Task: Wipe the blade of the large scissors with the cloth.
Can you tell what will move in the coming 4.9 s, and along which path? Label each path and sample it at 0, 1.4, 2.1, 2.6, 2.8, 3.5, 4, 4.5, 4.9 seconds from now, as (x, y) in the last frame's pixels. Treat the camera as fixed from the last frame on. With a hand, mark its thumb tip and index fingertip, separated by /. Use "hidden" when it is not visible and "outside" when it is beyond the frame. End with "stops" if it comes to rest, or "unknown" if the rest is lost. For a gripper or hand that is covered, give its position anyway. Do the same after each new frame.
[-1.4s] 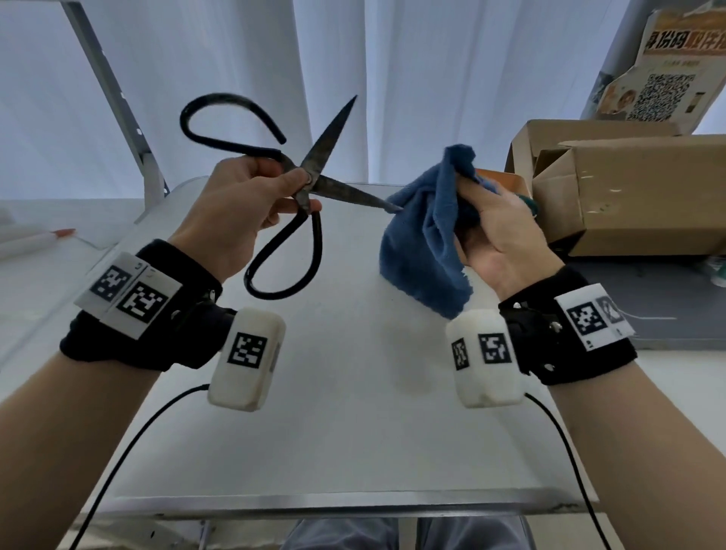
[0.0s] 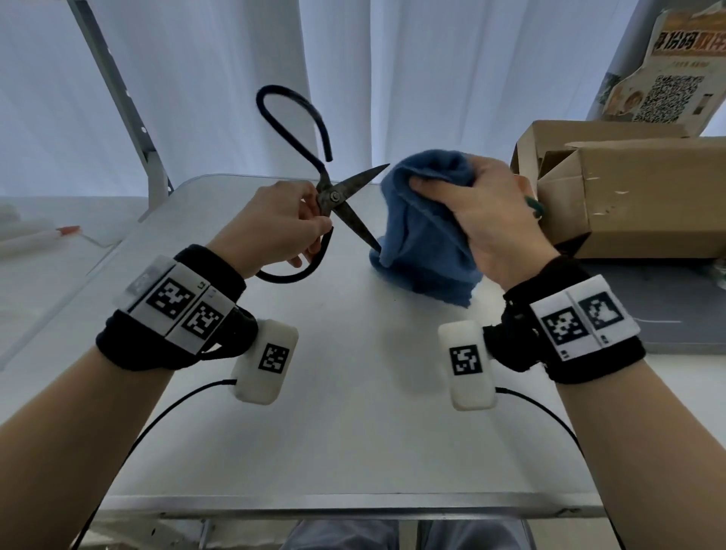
large black scissors: (329, 198) (362, 213) (361, 211) (368, 208) (353, 183) (347, 194) (352, 197) (342, 205) (339, 199)
blue cloth: (425, 230) (395, 244) (395, 242) (410, 245) (412, 247) (438, 227) (392, 246) (398, 241) (405, 233)
left hand: (326, 218)/(324, 219) (357, 235)/(354, 233) (358, 234)/(353, 232) (364, 235)/(359, 233) (340, 191)/(346, 198) (312, 178)/(330, 176) (319, 194)/(339, 197) (308, 178)/(330, 183) (308, 179)/(327, 181)
right hand: (412, 177)/(412, 175) (361, 183)/(385, 186) (361, 189)/(378, 184) (382, 187)/(402, 185) (388, 184)/(407, 187) (417, 152)/(423, 150) (355, 208)/(356, 210) (366, 200)/(367, 200) (389, 172)/(390, 174)

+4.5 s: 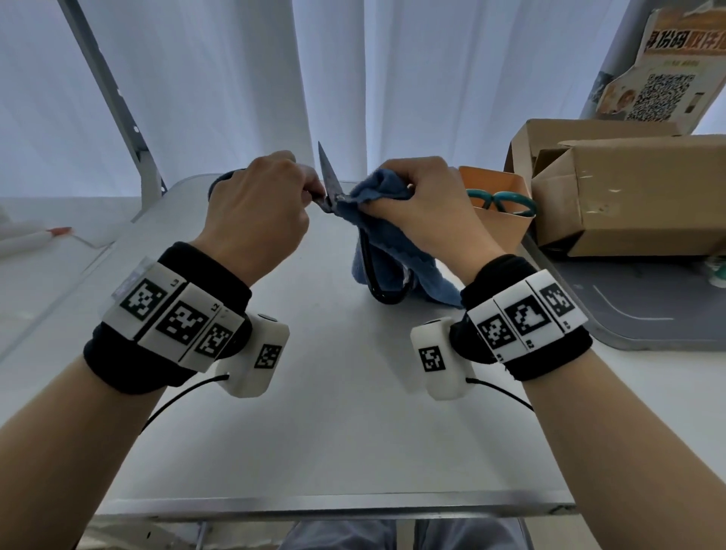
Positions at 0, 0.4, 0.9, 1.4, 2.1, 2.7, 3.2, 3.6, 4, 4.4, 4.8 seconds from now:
large black scissors: (337, 204) (334, 199) (348, 206) (331, 205) (340, 191) (347, 204) (283, 177) (288, 140) (345, 124) (342, 115) (376, 105)
blue cloth: (392, 240) (400, 233) (400, 238) (415, 238) (369, 245) (388, 237) (398, 235) (388, 284) stops
left hand: (302, 177)/(324, 182) (302, 178)/(321, 180) (317, 181)/(333, 188) (293, 185)/(316, 190) (302, 180)/(324, 182) (310, 192)/(330, 192) (248, 180)/(271, 179) (268, 164)/(292, 165) (344, 162)/(361, 156) (358, 150)/(375, 137) (289, 132)/(292, 135)
right hand: (360, 199)/(362, 199) (383, 171)/(384, 173) (376, 188)/(387, 187) (402, 178)/(419, 181) (377, 181)/(361, 177) (407, 177)/(405, 183) (424, 175)/(427, 174) (381, 243)/(373, 235) (358, 169)/(359, 173) (393, 141)/(382, 164) (431, 109)/(422, 131)

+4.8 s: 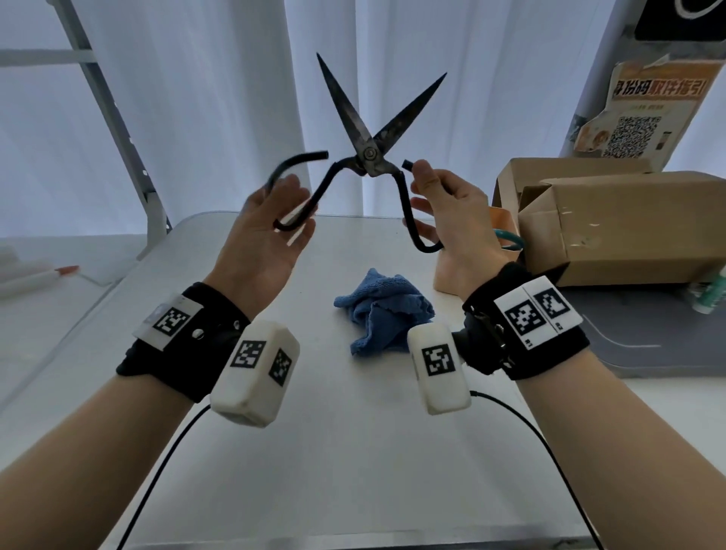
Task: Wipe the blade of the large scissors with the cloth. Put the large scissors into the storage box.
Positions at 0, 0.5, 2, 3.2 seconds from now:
large black scissors: (370, 158) (406, 174) (486, 225) (485, 225)
left hand: (291, 182)/(293, 184) (344, 223)/(352, 222) (465, 215)/(463, 223) (382, 239)/(361, 238)
right hand: (420, 160)/(412, 180) (424, 189)/(410, 205) (515, 214)/(511, 217) (411, 257)/(405, 250)

